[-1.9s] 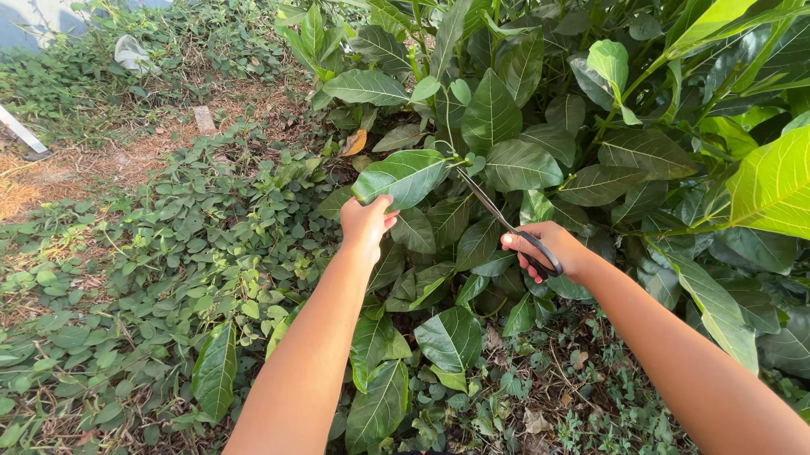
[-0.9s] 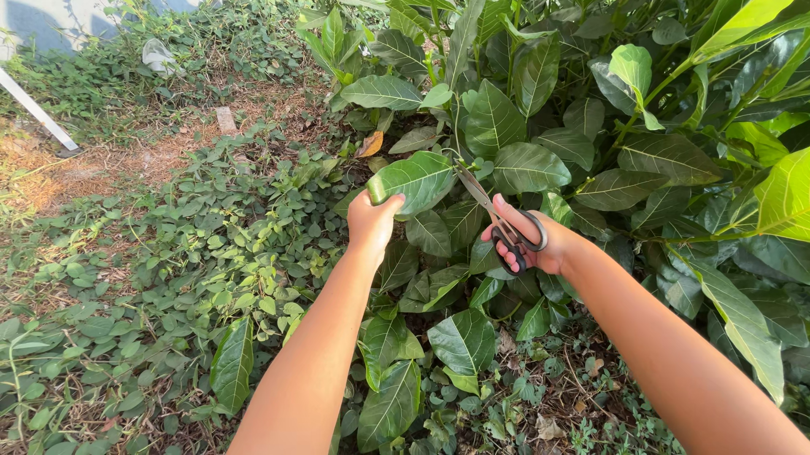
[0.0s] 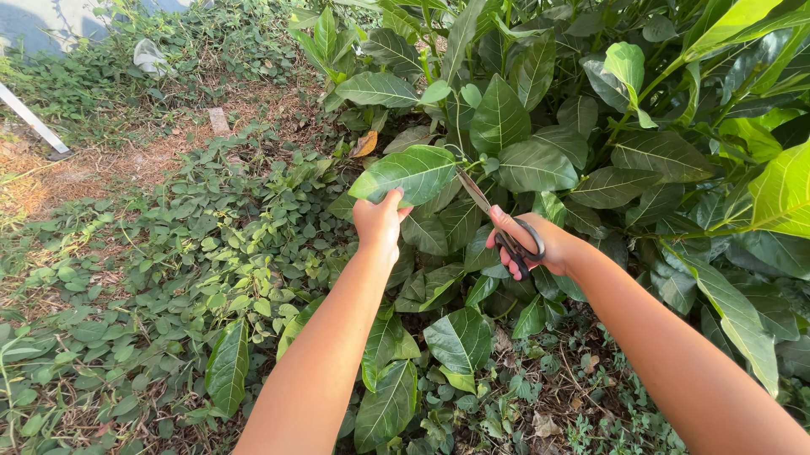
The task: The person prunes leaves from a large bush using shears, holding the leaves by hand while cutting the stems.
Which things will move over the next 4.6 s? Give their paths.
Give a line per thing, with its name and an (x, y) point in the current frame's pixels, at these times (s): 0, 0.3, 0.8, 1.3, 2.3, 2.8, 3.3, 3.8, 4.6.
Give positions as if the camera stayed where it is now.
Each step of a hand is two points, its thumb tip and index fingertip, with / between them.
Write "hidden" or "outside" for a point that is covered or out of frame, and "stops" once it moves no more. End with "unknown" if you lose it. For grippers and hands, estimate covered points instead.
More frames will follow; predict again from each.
black-handled scissors: (496, 217) (497, 231) (494, 223) (492, 225) (592, 245) (532, 253) (506, 242) stops
dark green oval leaf: (405, 174) (398, 179) (401, 179) (401, 180) (463, 104) (427, 166) (414, 190) stops
left hand: (399, 189)/(393, 192) (390, 194)/(381, 203) (395, 194)/(386, 201) (393, 195)/(390, 199) (450, 122)/(445, 113) (419, 182)/(392, 187) (409, 207)/(375, 204) stops
right hand: (495, 205)/(492, 249) (499, 224)/(497, 259) (496, 217)/(487, 248) (487, 230)/(492, 250) (603, 251)/(572, 266) (527, 257)/(517, 273) (502, 242)/(495, 264) (511, 244)/(505, 263) (500, 251)/(504, 256)

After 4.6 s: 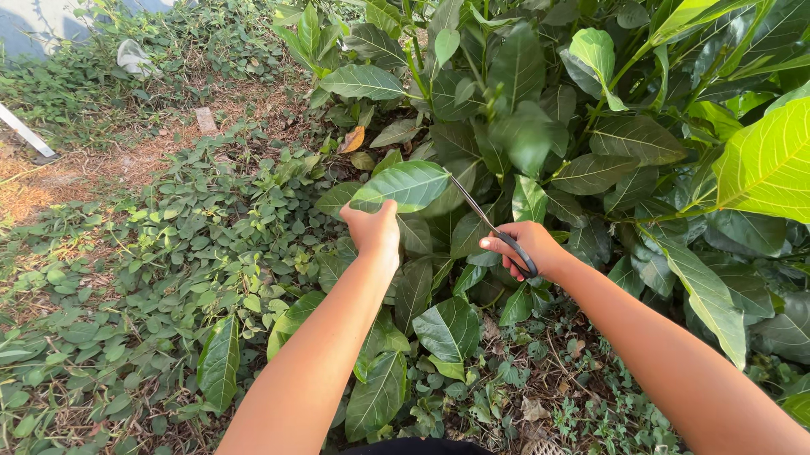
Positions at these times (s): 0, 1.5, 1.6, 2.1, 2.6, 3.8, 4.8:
black-handled scissors: (494, 231) (501, 262) (491, 255) (479, 238) (475, 234) (474, 235) (805, 143)
large yellow-green leaf: (768, 164) (768, 164) (768, 164) (768, 164) (768, 164) (768, 164) (700, 141)
left hand: (392, 201)/(356, 200) (407, 204)/(390, 201) (401, 203)/(388, 204) (395, 204)/(386, 205) (394, 208)/(388, 210) (390, 210)/(384, 211) (692, 192)/(672, 139)
right hand: (483, 243)/(488, 248) (502, 260)/(498, 289) (495, 250)/(488, 283) (480, 226)/(471, 262) (471, 226)/(472, 257) (463, 238)/(476, 258) outside/(723, 168)

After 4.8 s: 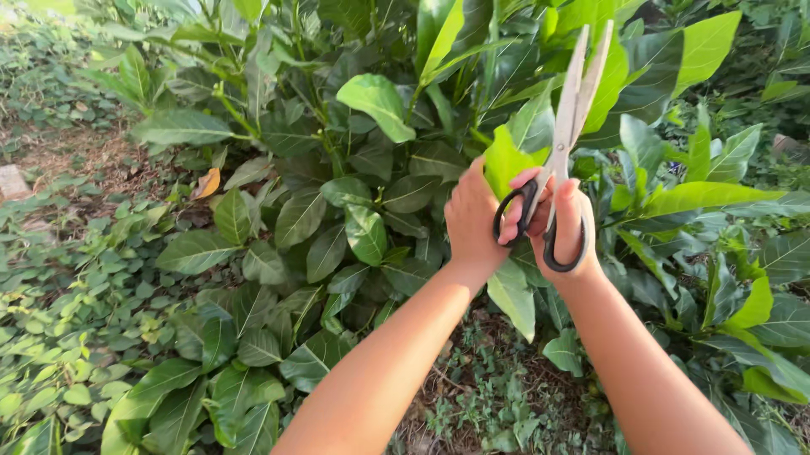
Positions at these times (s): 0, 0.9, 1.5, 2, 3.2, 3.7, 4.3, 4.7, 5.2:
black-handled scissors: (558, 162) (584, 204) (537, 285) (496, 262) (493, 271) (489, 273) (494, 257) (516, 273) (500, 285)
large yellow-green leaf: (509, 162) (400, 147) (368, 197) hidden (312, 256) (316, 250) (321, 242) (324, 237) (328, 230)
small narrow pale green leaf: hidden (427, 188) (427, 188) (427, 188) (407, 230) (408, 230) (404, 250) (406, 296) (409, 345)
left hand: (514, 204)/(490, 162) (453, 169)/(451, 175) (393, 205)/(325, 173) (382, 202)/(383, 168) (408, 236)/(400, 225) (409, 237)/(400, 225) (393, 238)/(401, 234) (431, 257)/(409, 262) (416, 222)/(412, 223)
right hand: (580, 180)/(518, 184) (592, 213)/(556, 227) (516, 312)/(541, 294) (481, 290)/(506, 273) (484, 305)/(507, 274) (481, 305)/(506, 278) (484, 284)/(495, 272) (503, 294)/(517, 288) (518, 284)/(498, 318)

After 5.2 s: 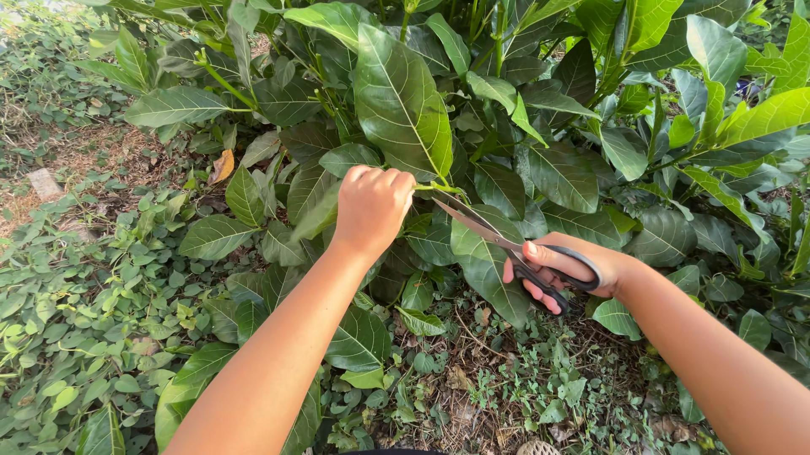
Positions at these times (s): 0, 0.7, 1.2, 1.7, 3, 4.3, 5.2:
black-handled scissors: (509, 246) (486, 253) (479, 257) (496, 267) (562, 280) (564, 264) (562, 261)
large yellow-green leaf: (319, 212) (312, 211) (312, 210) (389, 251) (441, 308) (441, 294) (440, 289)
left hand: (408, 190)/(404, 191) (404, 202)/(405, 203) (403, 196)/(412, 186) (423, 230)/(417, 202) (463, 284)/(483, 234) (463, 280)/(483, 220) (461, 273)/(479, 216)
right hand: (529, 243)/(511, 282) (496, 243)/(483, 284) (483, 253)/(475, 286) (506, 277)/(500, 302) (571, 301)/(561, 305) (584, 267)/(574, 293) (569, 280)/(580, 289)

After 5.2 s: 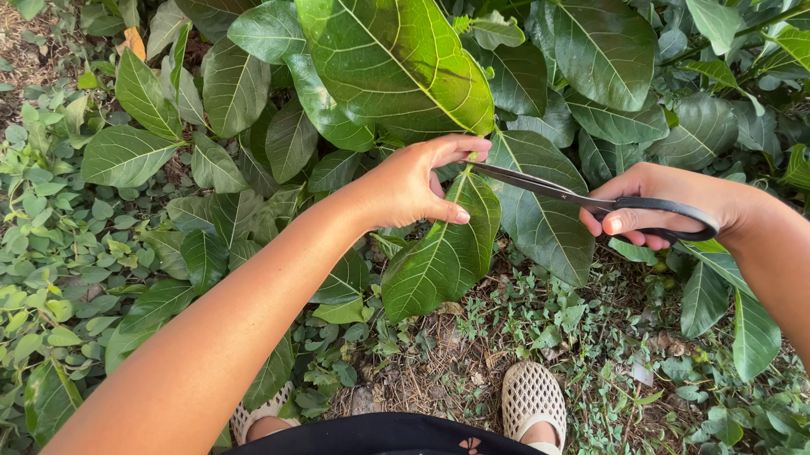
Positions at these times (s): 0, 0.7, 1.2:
black-handled scissors: (589, 202) (628, 202) (733, 57)
large yellow-green leaf: (440, 253) (420, 262) (384, 373)
left hand: (461, 220)/(487, 143) (440, 237)/(460, 171) (481, 143)/(486, 104)
right hand: (599, 228)/(604, 235) (667, 228)/(618, 243) (705, 79)/(668, 89)

